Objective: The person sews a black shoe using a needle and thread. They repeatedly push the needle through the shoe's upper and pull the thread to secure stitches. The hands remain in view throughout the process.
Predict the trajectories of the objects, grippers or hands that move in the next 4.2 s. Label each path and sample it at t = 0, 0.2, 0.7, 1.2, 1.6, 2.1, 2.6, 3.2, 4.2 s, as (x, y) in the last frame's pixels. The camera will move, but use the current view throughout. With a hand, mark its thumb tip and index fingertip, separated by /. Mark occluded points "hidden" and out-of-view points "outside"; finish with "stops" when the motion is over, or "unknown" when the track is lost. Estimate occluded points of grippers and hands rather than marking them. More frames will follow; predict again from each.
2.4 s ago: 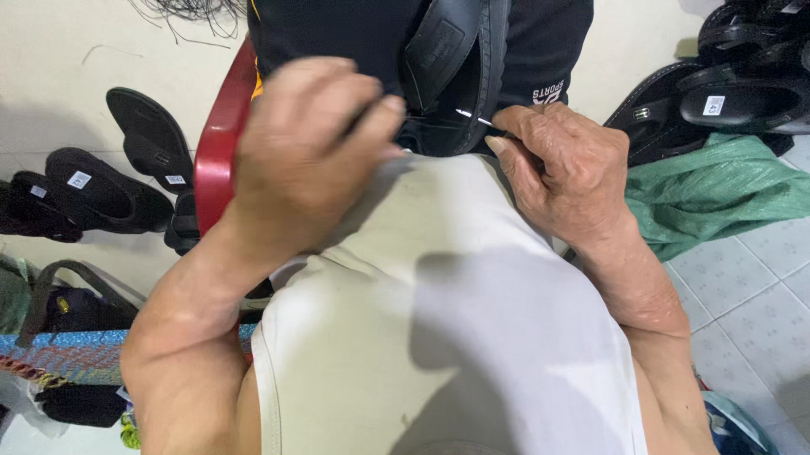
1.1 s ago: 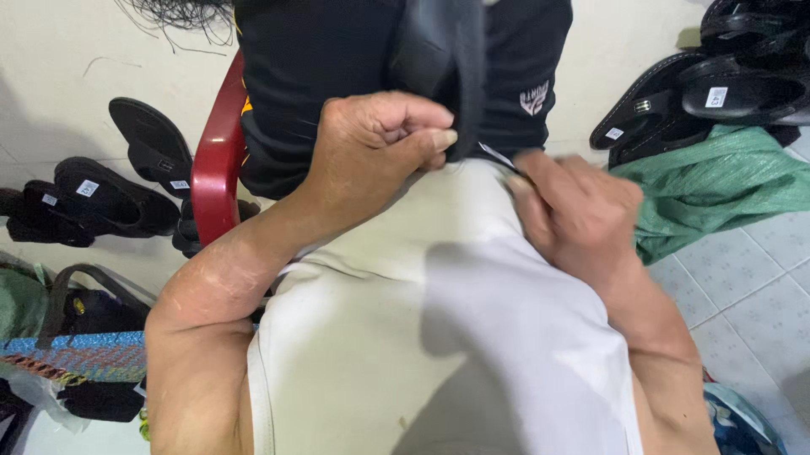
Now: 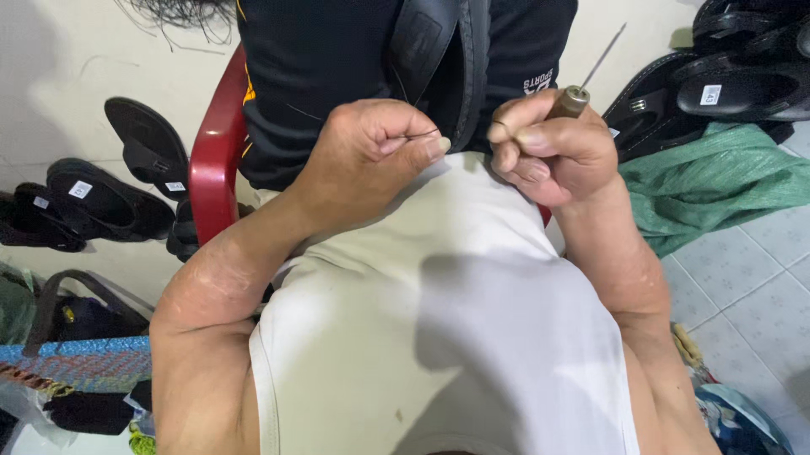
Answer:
black sandal: (445, 57) (445, 57) (445, 57) (445, 57) (445, 57) (445, 57) (445, 57) (464, 43) (452, 39)
wooden-handled stitching awl: (576, 96) (509, 141) (543, 125) (574, 110) (589, 69) (594, 132) (511, 131) (529, 121) (512, 119)
black sewing thread: (428, 133) (442, 132) (380, 103) (495, 106) (425, 93) (405, 115) (409, 111) (450, 108) (418, 80)
left hand: (445, 140)/(431, 158) (452, 152)/(437, 171) (306, 76)/(285, 131) (417, 156)/(403, 149) (412, 118)/(399, 153) (313, 120)/(303, 117) (373, 125)/(357, 88) (476, 129)/(454, 68) (411, 103)/(430, 92)
right hand: (521, 143)/(491, 133) (454, 142)/(449, 139) (769, 12)/(779, 23) (530, 114)/(501, 90) (533, 84)/(541, 117) (573, 144)/(552, 112) (502, 134)/(497, 122) (533, 117)/(504, 114) (485, 111)/(494, 109)

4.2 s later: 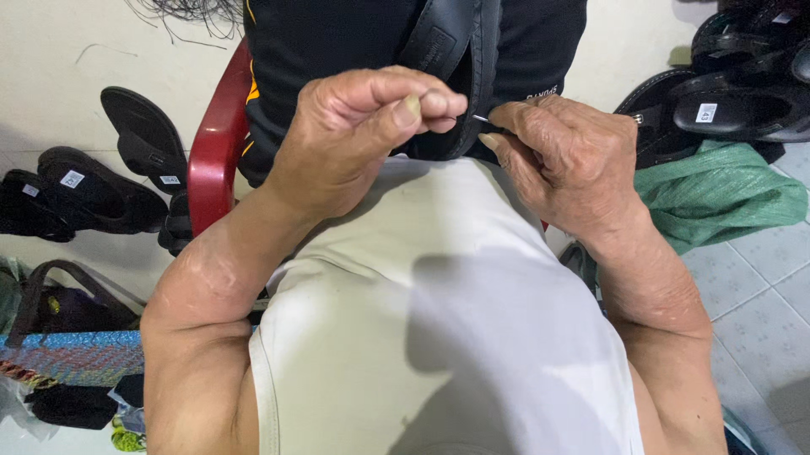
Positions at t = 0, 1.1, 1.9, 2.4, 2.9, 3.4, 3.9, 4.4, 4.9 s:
wooden-handled stitching awl: (516, 131) (513, 126) (532, 180) (563, 168) (565, 128) (602, 119) (631, 113) (601, 68) (612, 145)
black sewing thread: (428, 92) (455, 107) (475, 123) (489, 134) (430, 135) (438, 120) (398, 101) (457, 122) (511, 129)
left hand: (420, 115)/(439, 104) (454, 112)/(450, 115) (450, 106)/(444, 90) (461, 113)/(440, 139) (449, 146)/(437, 164) (406, 115)/(371, 157) (390, 135)/(339, 44) (419, 117)/(415, 151) (481, 151)/(474, 135)
right hand: (489, 123)/(498, 121) (501, 126)/(505, 115) (533, 178)/(526, 169) (497, 176)/(509, 188) (490, 147)/(477, 127) (728, 5)/(734, 17) (590, 90)/(574, 89) (562, 81)/(544, 106) (552, 133)/(555, 151)

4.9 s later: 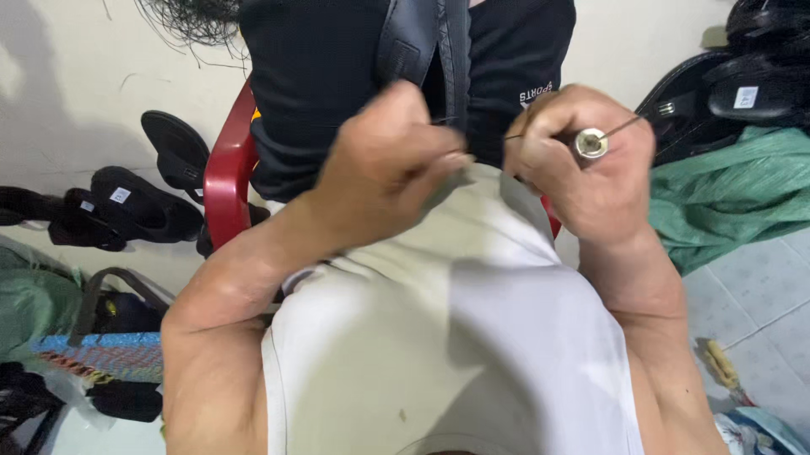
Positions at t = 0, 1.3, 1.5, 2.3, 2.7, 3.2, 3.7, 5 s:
black sandal: (430, 57) (448, 45) (448, 46) (413, 65) (438, 56) (445, 38) (429, 50) (429, 50)
wooden-handled stitching awl: (590, 144) (516, 121) (513, 119) (494, 129) (492, 122) (519, 152) (536, 159) hidden
black sewing thread: (487, 131) (438, 119) (436, 119) (431, 116) (429, 115) hidden hidden (416, 110)
left hand: (450, 157)/(449, 140) (470, 141)/(444, 79) (467, 142)/(445, 78) (393, 149)/(411, 151) (426, 123)/(411, 122) (444, 112)/(413, 91) (395, 108)/(376, 96) (345, 113)/(316, 163)
right hand: (527, 135)/(533, 152) (512, 120)/(497, 115) (527, 111)/(494, 116) (471, 131)/(479, 127) (475, 122)/(477, 118) (510, 147)/(509, 148) (472, 151)/(504, 115) unknown

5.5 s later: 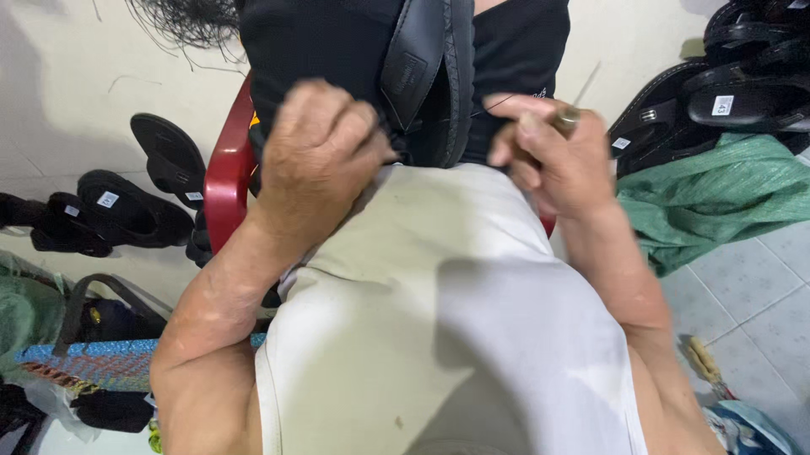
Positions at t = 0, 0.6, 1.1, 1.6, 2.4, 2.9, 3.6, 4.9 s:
black sandal: (433, 68) (433, 68) (433, 68) (438, 58) (433, 59) (432, 56) (440, 50) (435, 62)
wooden-handled stitching awl: (567, 118) (571, 101) (527, 126) (506, 127) (487, 119) (496, 119) (494, 115) (553, 134)
black sewing thread: (494, 104) (489, 118) (365, 120) (433, 121) (426, 105) (421, 93) (431, 113) (417, 130)
left hand: (383, 142)/(380, 127) (411, 131)/(417, 152) (149, 106)/(137, 130) (446, 151)/(433, 95) (425, 123)/(418, 104) (413, 109)/(424, 99) (434, 123)/(431, 127) (429, 141)/(418, 169)
right hand: (526, 118)/(504, 99) (508, 118)/(519, 137) (521, 135)/(522, 104) (500, 131)/(490, 121) (478, 117)/(476, 110) (477, 114)/(481, 111) (484, 119)/(488, 113) (479, 142)/(457, 128)

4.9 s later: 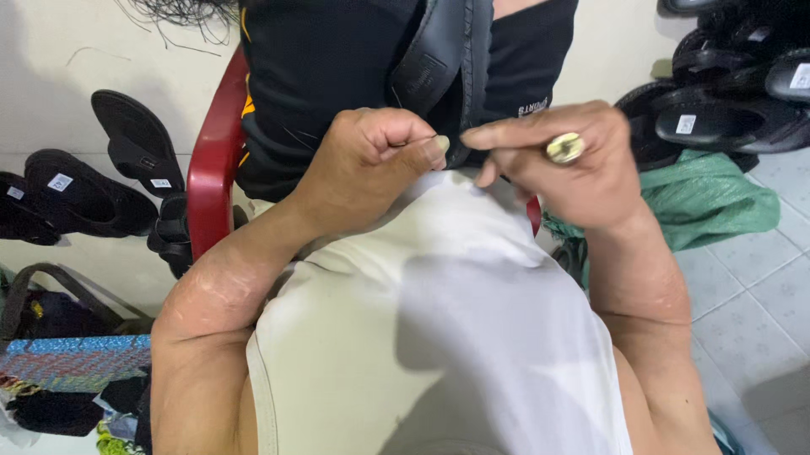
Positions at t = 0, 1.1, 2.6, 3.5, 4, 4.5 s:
black sandal: (448, 68) (448, 68) (448, 68) (456, 61) stops
wooden-handled stitching awl: (564, 148) (572, 122) (516, 128) (501, 117) (509, 114) (509, 112)
black sewing thread: (437, 135) (510, 101) (449, 121) (449, 98) (449, 84) (450, 104)
left hand: (446, 146)/(431, 173) (424, 166)/(413, 162) (435, 153)/(430, 111) (453, 130)/(444, 95) (441, 104)/(454, 97) (450, 123)/(432, 108)
right hand: (492, 151)/(472, 136) (531, 124)/(504, 93) (508, 134)/(501, 122) (485, 110)/(482, 107) (493, 116)/(494, 105) (491, 114)/(496, 104)

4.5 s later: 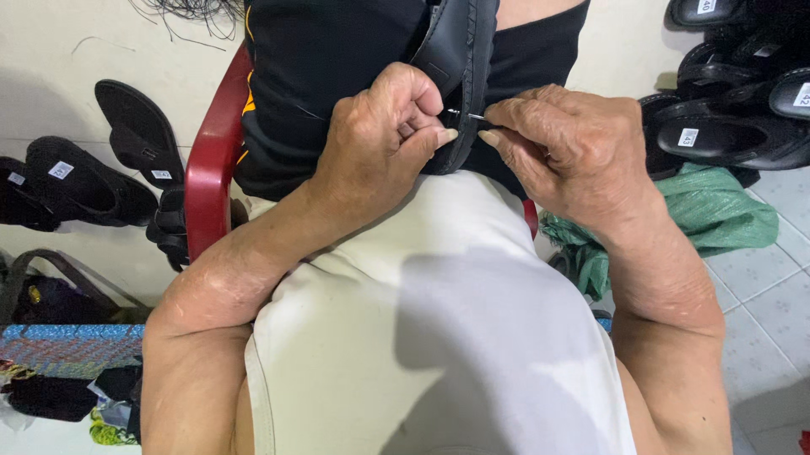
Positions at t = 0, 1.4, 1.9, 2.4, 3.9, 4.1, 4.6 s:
wooden-handled stitching awl: (504, 124) (573, 185) (568, 119) hidden (605, 202) (554, 127) (501, 162)
black sewing thread: (445, 114) (499, 159) (443, 128) (432, 119) (445, 141) (369, 111) (391, 130)
left hand: (445, 132)/(427, 117) (459, 118)/(439, 146) (425, 147)/(405, 160) (370, 116)/(332, 158) (376, 162)/(383, 162) (104, 115)/(89, 124) (440, 104)/(443, 60)
right hand: (486, 125)/(491, 115) (516, 196)/(518, 199) (497, 153)/(478, 128) unknown

